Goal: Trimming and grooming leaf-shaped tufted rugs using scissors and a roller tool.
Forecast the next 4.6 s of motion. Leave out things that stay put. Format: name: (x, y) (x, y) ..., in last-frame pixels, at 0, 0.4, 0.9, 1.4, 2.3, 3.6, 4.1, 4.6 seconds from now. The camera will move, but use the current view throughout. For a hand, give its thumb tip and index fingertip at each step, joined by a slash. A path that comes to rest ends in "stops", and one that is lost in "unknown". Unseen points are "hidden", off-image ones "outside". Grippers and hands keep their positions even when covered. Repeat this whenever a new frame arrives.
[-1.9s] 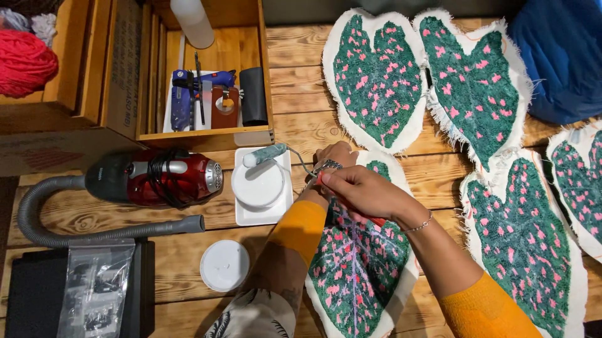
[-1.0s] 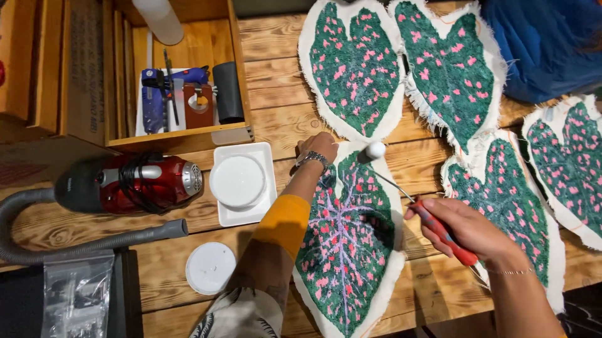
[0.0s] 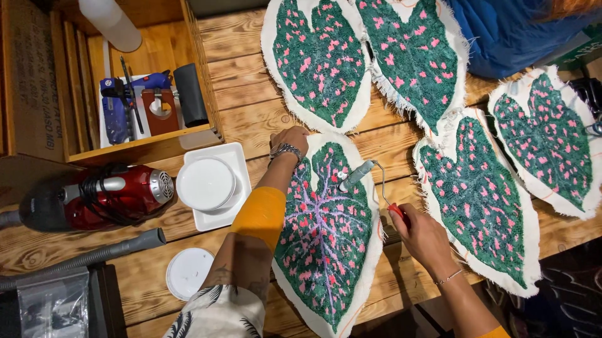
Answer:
small paint roller with red handle: (384, 194) (390, 205) (370, 199) (370, 212) (379, 194) (368, 214) (369, 190) (384, 181)
right hand: (393, 215)/(401, 212) (399, 225)/(408, 221) (377, 217)/(384, 211) (380, 235)/(386, 225) (391, 219)/(393, 206) (395, 224)/(382, 211) (403, 181)/(388, 176) (410, 158)/(395, 162)

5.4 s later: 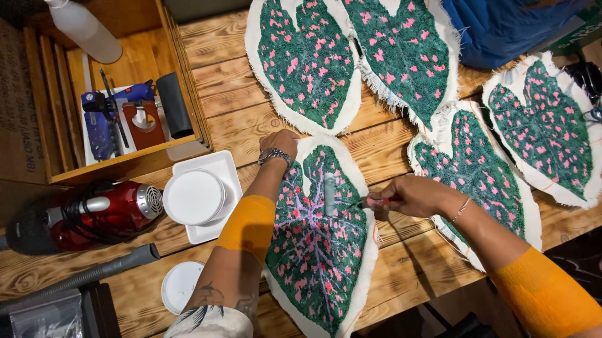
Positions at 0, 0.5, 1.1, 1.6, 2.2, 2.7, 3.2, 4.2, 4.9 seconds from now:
small paint roller with red handle: (356, 204) (355, 210) (339, 207) (344, 238) (357, 259) (362, 268) (340, 222) (354, 251) (378, 250)
leaf rug with purple veins: (318, 235) (318, 235) (318, 235) (318, 235) (318, 235) (318, 235) (318, 235) (315, 259) (314, 259)
left hand: (295, 141)/(298, 142) (296, 142)/(298, 142) (295, 142)/(297, 144) (295, 142)/(296, 143) (295, 142)/(295, 143) (297, 143)/(297, 145) (294, 144)/(296, 147) (306, 176)/(300, 166) (352, 289)/(350, 273)
right hand: (388, 209)/(392, 208) (371, 214)/(379, 218) (355, 233)/(349, 216) (352, 265)/(351, 247) (363, 290)/(362, 272) (370, 301)/(371, 278) (346, 246)/(347, 240) (376, 279)/(381, 270) (394, 246)/(405, 229)

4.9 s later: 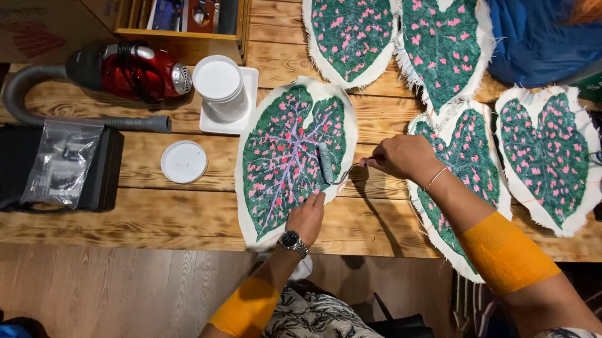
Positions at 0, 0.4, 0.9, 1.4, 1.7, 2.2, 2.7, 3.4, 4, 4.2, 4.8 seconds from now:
small paint roller with red handle: (350, 169) (344, 168) (321, 175) (322, 168) (304, 174) (339, 158) (353, 155) (369, 142) (391, 140) (420, 138) (435, 128)
leaf rug with purple veins: (294, 160) (295, 159) (294, 157) (291, 156) (289, 155) (288, 156) (285, 156) (289, 162) (311, 170) (340, 174) (357, 173)
left hand: (318, 208)/(322, 196) (317, 217)/(319, 210) (318, 218)/(318, 208) (319, 221)/(316, 206) (320, 223)/(317, 218) (317, 226)/(316, 214) (319, 222)/(316, 217) (237, 157)/(236, 157) (257, 165)/(259, 167) (288, 170)/(289, 173) (307, 175)/(307, 178)
right hand: (363, 165)/(378, 162) (350, 166)/(367, 157) (337, 172)/(352, 161) (332, 163)/(350, 154) (317, 169)/(338, 159) (349, 154)/(367, 149) (369, 155)/(381, 153) (347, 167)/(356, 175) (370, 168)/(377, 173) (400, 167)/(408, 171) (421, 161)/(427, 161)

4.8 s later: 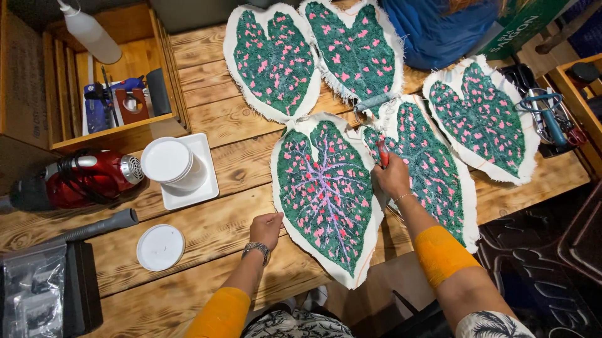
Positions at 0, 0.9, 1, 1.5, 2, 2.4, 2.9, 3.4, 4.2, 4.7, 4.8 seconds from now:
small paint roller with red handle: (378, 133) (311, 155) (290, 157) (230, 160) (231, 157) (252, 154) (266, 130) (260, 104) (253, 91) (242, 101) (236, 104)
leaf rug with purple veins: (327, 194) (323, 181) stops
white rectangular tray: (191, 186) (191, 186) (191, 186) (191, 182) (199, 178) (222, 171) (229, 147) (230, 124) (225, 109) stops
white glue tub: (174, 165) (174, 165) (174, 165) (179, 163) (183, 159) (205, 150) (209, 121) (204, 92) (185, 82) stops
round white lid: (160, 247) (160, 247) (160, 247) (160, 247) (160, 247) (160, 247) (160, 247) (160, 247) (160, 247) (160, 247) (162, 233)
left hand: (282, 214)/(283, 217) (194, 221)/(184, 226) (182, 225)/(163, 223) (168, 199)/(168, 186) (180, 196)/(178, 182) (199, 187)/(198, 174) (206, 162)/(206, 152) (211, 138)/(209, 134) (199, 130)/(199, 133) (163, 261)/(145, 206) (162, 253)/(146, 206)
right hand: (378, 166)/(383, 164) (305, 191)/(317, 192) (282, 191)/(295, 193) (217, 188)/(228, 195) (220, 185)/(230, 190) (240, 179)/(247, 181) (248, 154)/(256, 158) (243, 126)/(248, 131) (238, 119)/(247, 126) (231, 132)/(243, 139) (227, 137)/(237, 142)

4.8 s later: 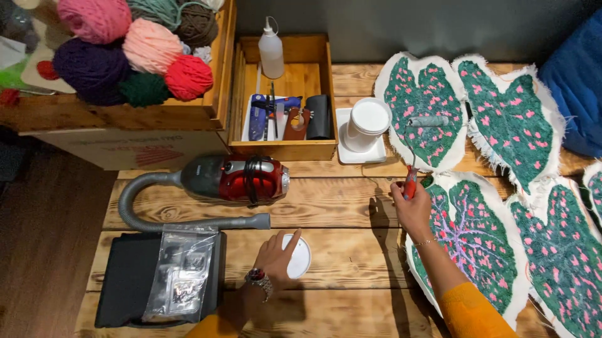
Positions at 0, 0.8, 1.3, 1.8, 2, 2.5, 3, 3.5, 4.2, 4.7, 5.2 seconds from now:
small paint roller with red handle: (414, 157) (430, 174) (481, 230) outside outside outside outside outside (566, 337) (425, 310) (381, 260)
round white lid: (295, 256) (334, 133) (338, 136) stops
dark green leaf rug with pink spots: hidden hidden hidden outside outside outside outside outside (418, 327) (360, 272) (357, 262)
left hand: (297, 278)/(295, 228) (343, 156)/(330, 102) (424, 185)/(423, 163) outside outside outside outside outside (347, 230)/(350, 216) (381, 204)/(376, 190) (353, 240)/(350, 217)
right hand: (393, 185)/(399, 192) (407, 208)/(413, 211) (458, 256)/(460, 261) outside outside outside outside outside outside outside (371, 296)/(378, 293)

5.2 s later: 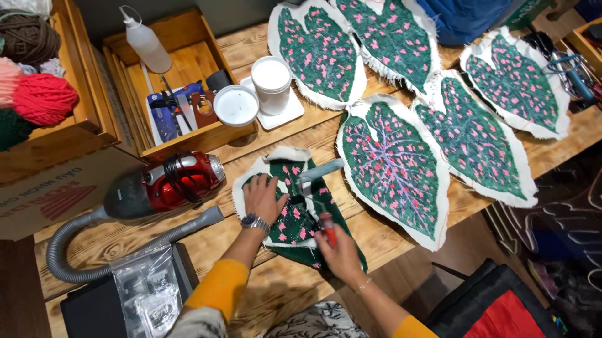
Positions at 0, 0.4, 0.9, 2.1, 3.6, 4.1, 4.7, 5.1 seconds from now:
small paint roller with red handle: (316, 203) (323, 179) (332, 177) (310, 171) (316, 218) (292, 192) (286, 158) (282, 143)
dark green leaf rug with pink spots: (293, 214) (299, 214) (304, 212) (292, 200) (292, 211) (290, 215) (288, 209) (287, 208)
left hand: (287, 197)/(276, 178) (294, 192)/(271, 167) (295, 158)/(291, 138) (311, 231)/(303, 203) (332, 268)/(288, 237) (329, 260)/(286, 226) (312, 218)/(267, 181) (288, 186)/(249, 152)
right hand: (318, 237)/(324, 232) (328, 207)/(333, 197) (336, 204)/(339, 189) (314, 203)/(318, 194) (323, 246)/(327, 225) (299, 221)/(308, 209) (291, 183)/(301, 173) (285, 170)/(291, 152)

